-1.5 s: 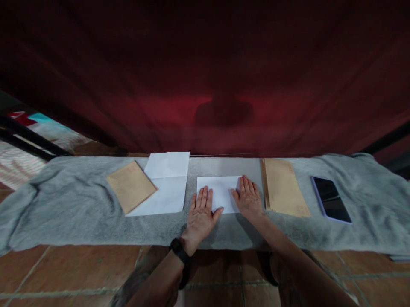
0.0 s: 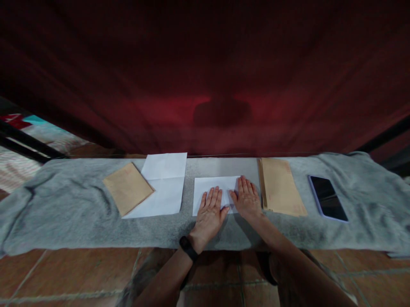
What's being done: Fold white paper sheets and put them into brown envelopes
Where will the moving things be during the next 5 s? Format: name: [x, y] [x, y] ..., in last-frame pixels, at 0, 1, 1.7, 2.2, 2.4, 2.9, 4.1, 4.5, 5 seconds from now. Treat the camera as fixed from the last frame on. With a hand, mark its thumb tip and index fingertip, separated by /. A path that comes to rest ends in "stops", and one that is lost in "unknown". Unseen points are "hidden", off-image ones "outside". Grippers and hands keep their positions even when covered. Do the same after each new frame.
left hand: [227, 208]/[222, 192] [221, 200]/[224, 186] [211, 195]/[206, 182] [219, 200]/[219, 186] [217, 198]/[218, 184] [208, 195]/[203, 183] [216, 211]/[216, 198] [218, 203]/[220, 189] [213, 195]/[209, 183]
right hand: [232, 191]/[240, 179] [221, 198]/[221, 185] [233, 194]/[240, 181] [219, 199]/[218, 185] [220, 198]/[221, 186] [230, 195]/[235, 181] [224, 201]/[224, 190] [218, 196]/[217, 186] [221, 194]/[222, 182]

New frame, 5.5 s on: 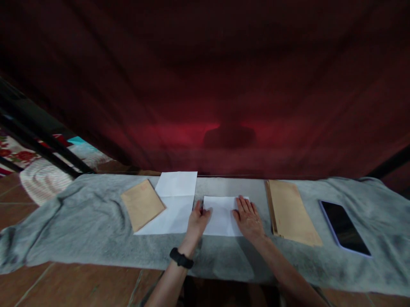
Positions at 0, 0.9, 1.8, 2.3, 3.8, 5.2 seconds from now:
left hand: [211, 209]/[209, 204] [217, 230]/[221, 216] [214, 242]/[220, 233] [217, 220]/[211, 232] [214, 205]/[209, 209] [229, 222]/[230, 206]
right hand: [235, 212]/[237, 200] [243, 223]/[232, 221] [250, 239]/[239, 230] [244, 223]/[239, 221] [237, 208]/[237, 202] [225, 220]/[226, 204]

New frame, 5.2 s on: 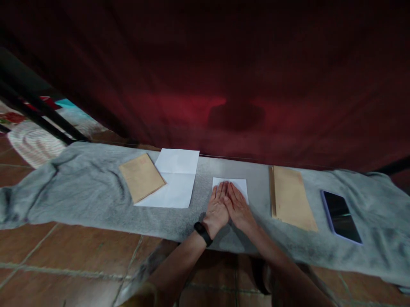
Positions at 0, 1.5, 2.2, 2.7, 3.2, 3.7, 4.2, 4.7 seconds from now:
left hand: [228, 201]/[230, 187] [217, 196]/[211, 183] [224, 193]/[224, 182] [222, 192]/[217, 180] [221, 191]/[215, 178] [230, 199]/[233, 185] [225, 195]/[222, 182] [225, 193]/[218, 180]
right hand: [225, 200]/[227, 185] [239, 200]/[244, 187] [228, 193]/[229, 183] [233, 193]/[237, 181] [239, 194]/[245, 182] [228, 193]/[228, 182] [230, 195]/[233, 183] [235, 195]/[240, 182]

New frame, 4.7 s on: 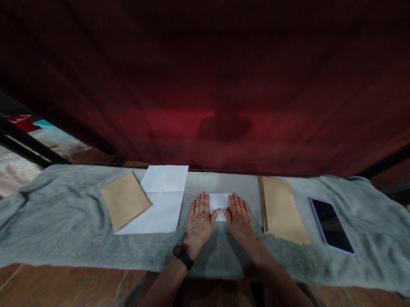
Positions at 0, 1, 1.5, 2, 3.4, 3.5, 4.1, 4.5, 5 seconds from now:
left hand: [216, 211]/[208, 197] [219, 214]/[208, 196] [212, 216]/[208, 199] [200, 216]/[206, 199] [220, 217]/[215, 201] [218, 216]/[213, 200] [216, 214]/[210, 199] [213, 215]/[211, 199] [212, 211]/[208, 197]
right hand: [226, 211]/[231, 197] [224, 217]/[223, 202] [229, 218]/[226, 204] [239, 218]/[231, 204] [239, 219]/[232, 204] [239, 219]/[232, 204] [226, 211]/[224, 198] [218, 213]/[218, 200] [220, 210]/[223, 197]

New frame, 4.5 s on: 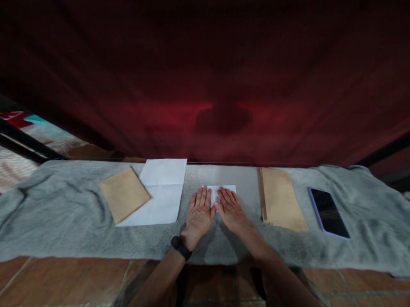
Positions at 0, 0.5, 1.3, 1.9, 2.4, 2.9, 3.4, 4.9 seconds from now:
left hand: [213, 206]/[210, 191] [211, 203]/[207, 189] [228, 205]/[222, 191] [222, 202]/[218, 189] [222, 203]/[218, 189] [221, 203]/[216, 189] [212, 200]/[206, 188] [209, 194]/[209, 194]
right hand: [217, 204]/[217, 192] [220, 201]/[222, 189] [226, 201]/[226, 188] [228, 201]/[230, 188] [230, 200]/[235, 187] [232, 200]/[237, 188] [232, 198]/[238, 185] [215, 209]/[217, 191]

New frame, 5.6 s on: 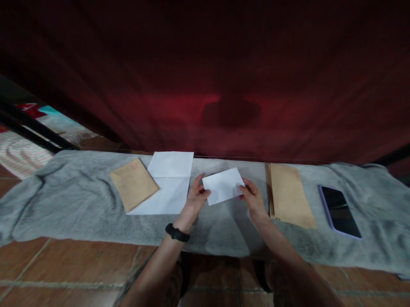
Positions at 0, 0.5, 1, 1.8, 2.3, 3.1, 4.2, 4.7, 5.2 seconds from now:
folded white paper sheet: [224, 186] [222, 194] stops
left hand: [211, 192]/[203, 176] [202, 196]/[208, 181] [232, 211]/[232, 196] [223, 204]/[221, 189] [222, 203]/[214, 186] [222, 197]/[219, 185] [230, 197]/[223, 182] [227, 197]/[223, 183] [222, 196]/[222, 183]
right hand: [241, 186]/[240, 181] [239, 198]/[238, 185] [239, 198]/[236, 190] [228, 203]/[229, 189] [232, 203]/[233, 188] [238, 203]/[233, 189] unknown

